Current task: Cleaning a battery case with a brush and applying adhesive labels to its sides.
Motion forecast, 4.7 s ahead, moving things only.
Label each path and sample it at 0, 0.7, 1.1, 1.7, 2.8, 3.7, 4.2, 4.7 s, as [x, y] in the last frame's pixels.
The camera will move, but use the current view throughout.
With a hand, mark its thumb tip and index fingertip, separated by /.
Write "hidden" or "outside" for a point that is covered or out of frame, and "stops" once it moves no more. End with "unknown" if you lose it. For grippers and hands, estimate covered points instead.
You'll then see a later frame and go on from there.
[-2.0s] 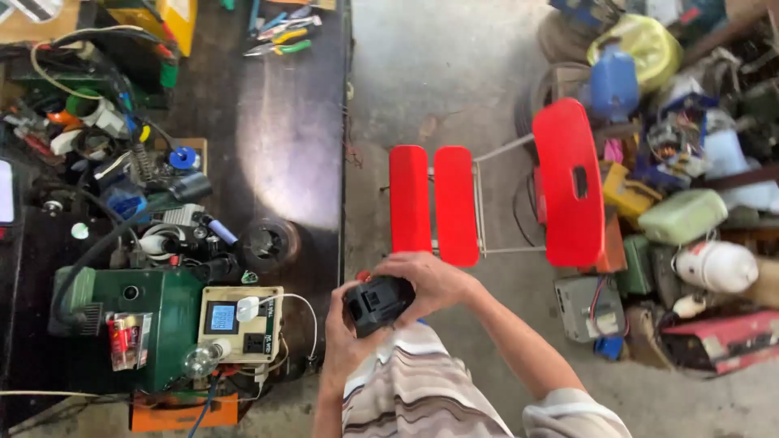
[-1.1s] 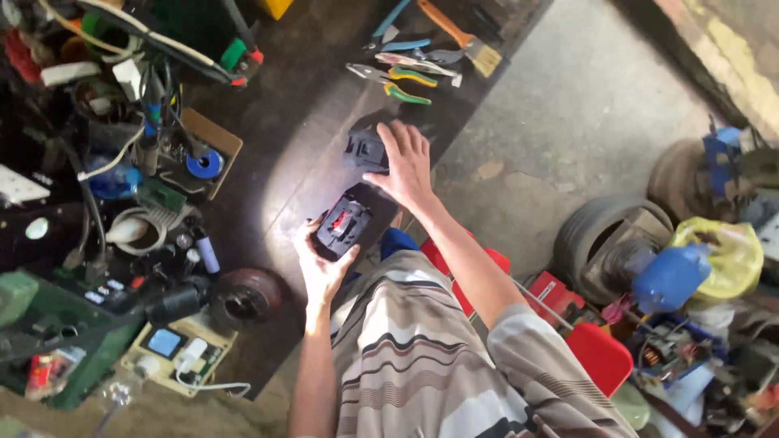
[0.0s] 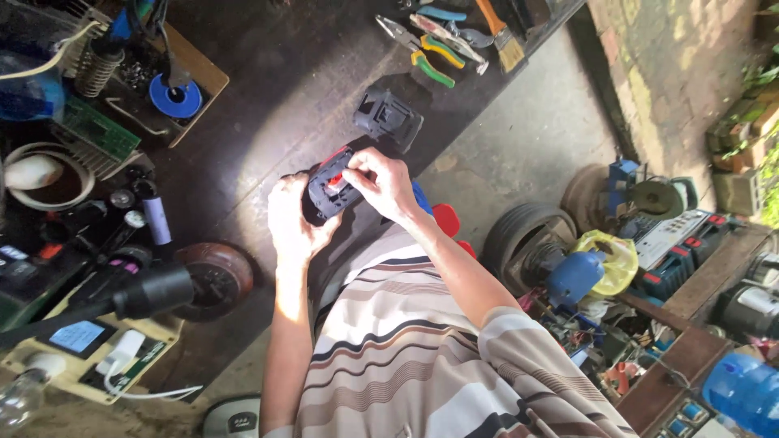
black battery case bottom shell with red trim: [329, 190] [337, 192] [343, 195] [346, 202] [334, 221] [338, 214] stops
black cell holder with red latch: [333, 181] [353, 156] [321, 125] stops
black plastic cell holder: hidden hidden [359, 151] [341, 77] stops
clear bag with circuit board: hidden hidden [348, 134] [353, 155] stops
white adhesive label strip: hidden [352, 177] [342, 189] [347, 196] [329, 218] [389, 200] [393, 180] [406, 180]
left hand: [348, 205]/[312, 176] [349, 204]/[317, 180] [347, 215]/[311, 186] [350, 220]/[318, 194] [347, 238]/[313, 215] [344, 234]/[309, 215] stops
right hand: [346, 176]/[350, 169] [365, 140]/[363, 139] [352, 110]/[346, 85] [361, 141]/[354, 119] [349, 211]/[338, 200] [407, 193]/[409, 196] [401, 179]/[402, 179] [417, 182]/[421, 175]

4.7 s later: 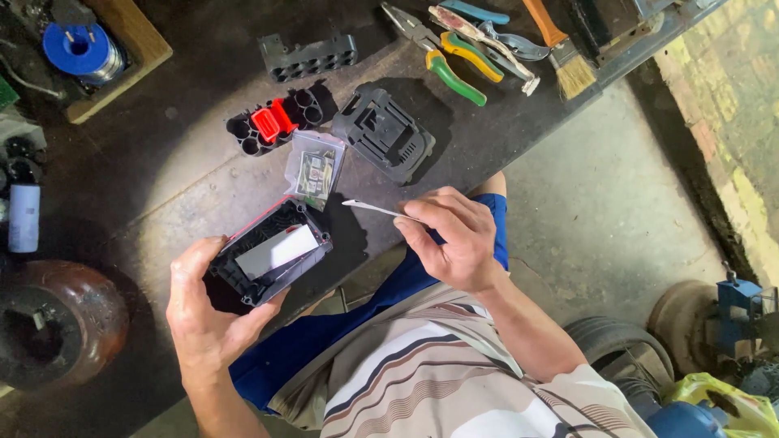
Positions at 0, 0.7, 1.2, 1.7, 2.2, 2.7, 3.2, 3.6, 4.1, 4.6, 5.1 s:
black battery case bottom shell with red trim: [270, 253] [269, 266] [258, 265] [261, 257] [260, 250] [271, 255] [263, 252] [260, 244] stops
white adhesive label strip: [276, 252] [271, 259] [257, 277] [269, 288] [282, 302] [299, 320] [338, 252] [359, 216] [320, 268] [346, 269] [356, 260]
paintbrush with orange handle: [556, 39] [556, 39] [556, 39] [556, 39] [556, 39] [556, 39] [556, 39] [556, 39] [556, 39] [541, 30] [559, 79]
left hand: [277, 285]/[217, 244] [282, 300]/[226, 257] [285, 308]/[228, 259] [277, 317]/[226, 256] [282, 305]/[223, 252] [280, 303]/[222, 252] [278, 284]/[214, 242] [280, 289]/[183, 250] [293, 297]/[268, 278] [329, 295]/[302, 278] [338, 293]/[317, 272]
right hand: [400, 219]/[408, 208] [313, 256]/[312, 254] [304, 259]/[297, 272] [236, 326]/[246, 267] [277, 290]/[271, 281] [331, 322]/[288, 310] [367, 207]/[367, 177] [362, 220]/[363, 209] [346, 236]/[339, 217] [566, 62]/[574, 25] [547, 111]/[561, 85]

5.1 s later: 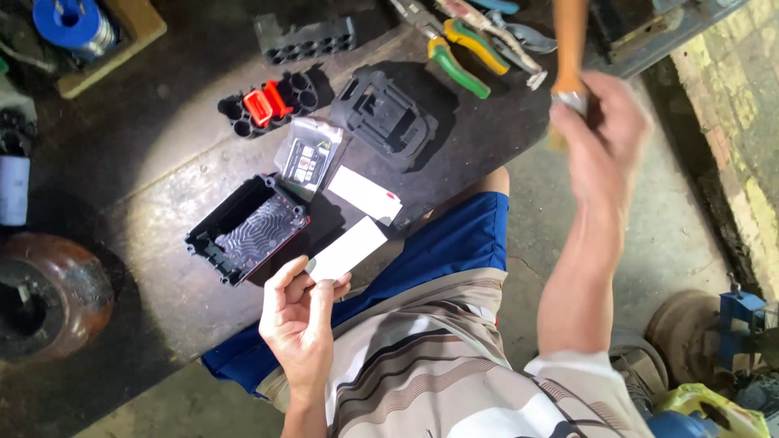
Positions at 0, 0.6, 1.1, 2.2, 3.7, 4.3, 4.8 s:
white adhesive label strip: [364, 195] [364, 195] [364, 195] [384, 194] [356, 196] [350, 210] [187, 235]
white adhesive label strip: [347, 249] [328, 259] [314, 269] [315, 273] [352, 270] [349, 259] [173, 242]
paintbrush with orange handle: [568, 71] [384, 284] [384, 282] [428, 255] [448, 240] [377, 207] [527, 203]
left hand: [326, 282]/[306, 260] [317, 289]/[297, 269] [305, 298]/[286, 281] [289, 295]/[256, 279] [326, 276]/[322, 273] [334, 269]/[336, 264] [154, 253]/[116, 266]
right hand: [552, 104]/[569, 77] [355, 261]/[357, 257] [345, 265]/[352, 256] [426, 231]/[409, 207] [414, 218]/[423, 211] [377, 218]/[378, 200] [520, 188]/[476, 204]

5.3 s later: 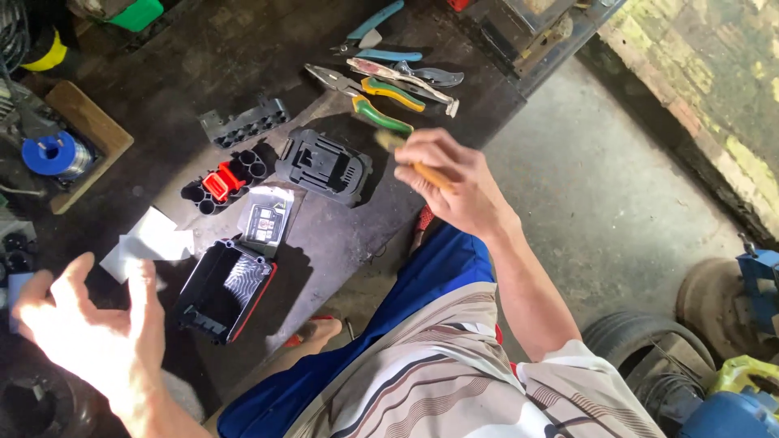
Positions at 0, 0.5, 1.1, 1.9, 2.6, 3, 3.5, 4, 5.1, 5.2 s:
dark grey battery case lid: [324, 165] [326, 185] [337, 207] [346, 204] [340, 204] [344, 210] [338, 200] [329, 220] [331, 149] [331, 149]
paintbrush with orange handle: [420, 167] [349, 157] [408, 161] [441, 262] [455, 224] [419, 185] [481, 193] [424, 225] [464, 208] [469, 206]
left hand: [141, 255]/[88, 259] [376, 194]/[276, 154] [362, 237]/[298, 183] [332, 244]/[316, 174] [342, 249]/[319, 189] [342, 249]/[323, 187] [361, 239]/[293, 197] [355, 237]/[293, 207] [245, 150]/[204, 99] [249, 140]/[230, 109]
right hand: [397, 169]/[398, 157] [310, 175]/[321, 161] [376, 163]/[374, 162] [422, 262]/[422, 253] [444, 226]/[440, 210] [393, 185]/[397, 181] [466, 182]/[462, 176] [386, 215]/[389, 209] [445, 195]/[441, 192] [448, 195]/[446, 191]

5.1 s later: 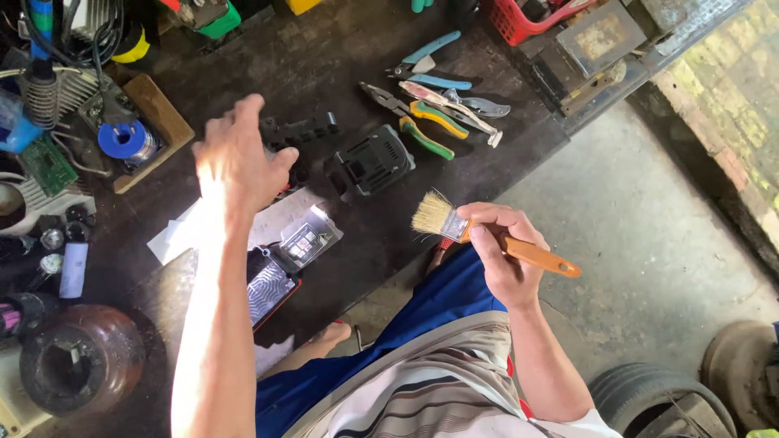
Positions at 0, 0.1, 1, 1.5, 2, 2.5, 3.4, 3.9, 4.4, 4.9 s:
black plastic cell holder: [302, 128] [306, 129] [417, 299] [384, 308] [384, 303] [379, 312] [305, 284] [235, 135] stops
paintbrush with orange handle: [493, 240] [498, 239] [516, 266] [517, 283] [500, 280] [485, 302] [468, 259] [447, 224] stops
left hand: [289, 156]/[259, 106] [294, 147]/[281, 117] [402, 309]/[393, 281] [373, 314]/[367, 274] [383, 313]/[364, 282] [371, 304]/[367, 275] [297, 297]/[262, 280] [207, 157]/[204, 135] [252, 206]/[240, 166] [306, 195]/[287, 161]
right hand: [475, 224]/[472, 221] [478, 225]/[477, 221] [497, 266]/[511, 246] [475, 278]/[490, 276] [467, 281]/[475, 274] [465, 319]/[462, 300] [443, 261]/[447, 255] [442, 219]/[439, 220] [445, 204]/[442, 210] [443, 207]/[441, 213]

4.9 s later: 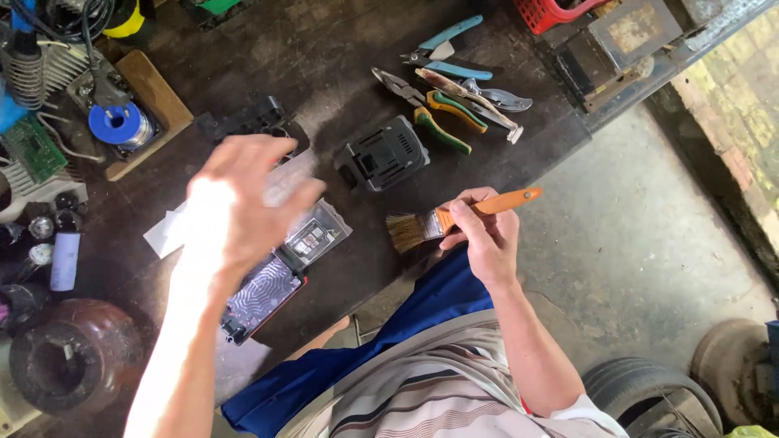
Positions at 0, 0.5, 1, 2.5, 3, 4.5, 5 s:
black battery case bottom shell with red trim: [259, 296] [259, 296] [259, 296] [251, 294] [308, 309] outside [244, 409]
dark grey battery case lid: [383, 155] [348, 87] [324, 92] stops
clear bag with circuit board: [314, 235] [314, 235] [325, 227] [162, 278] stops
paintbrush with orange handle: [464, 215] [462, 214] [464, 213] [464, 213] [371, 282] [633, 223] [303, 248]
left hand: [314, 187]/[294, 150] [363, 127]/[310, 90] [315, 257]/[307, 212] [264, 326]/[195, 295] [339, 336]/[277, 299] outside/[147, 411] [243, 421]/[182, 377]
right hand: [457, 203]/[453, 208] [456, 203]/[451, 208] [457, 201]/[452, 206] [456, 203]/[456, 202] [330, 291]/[327, 287] [632, 208]/[616, 204] [291, 254]/[288, 247]

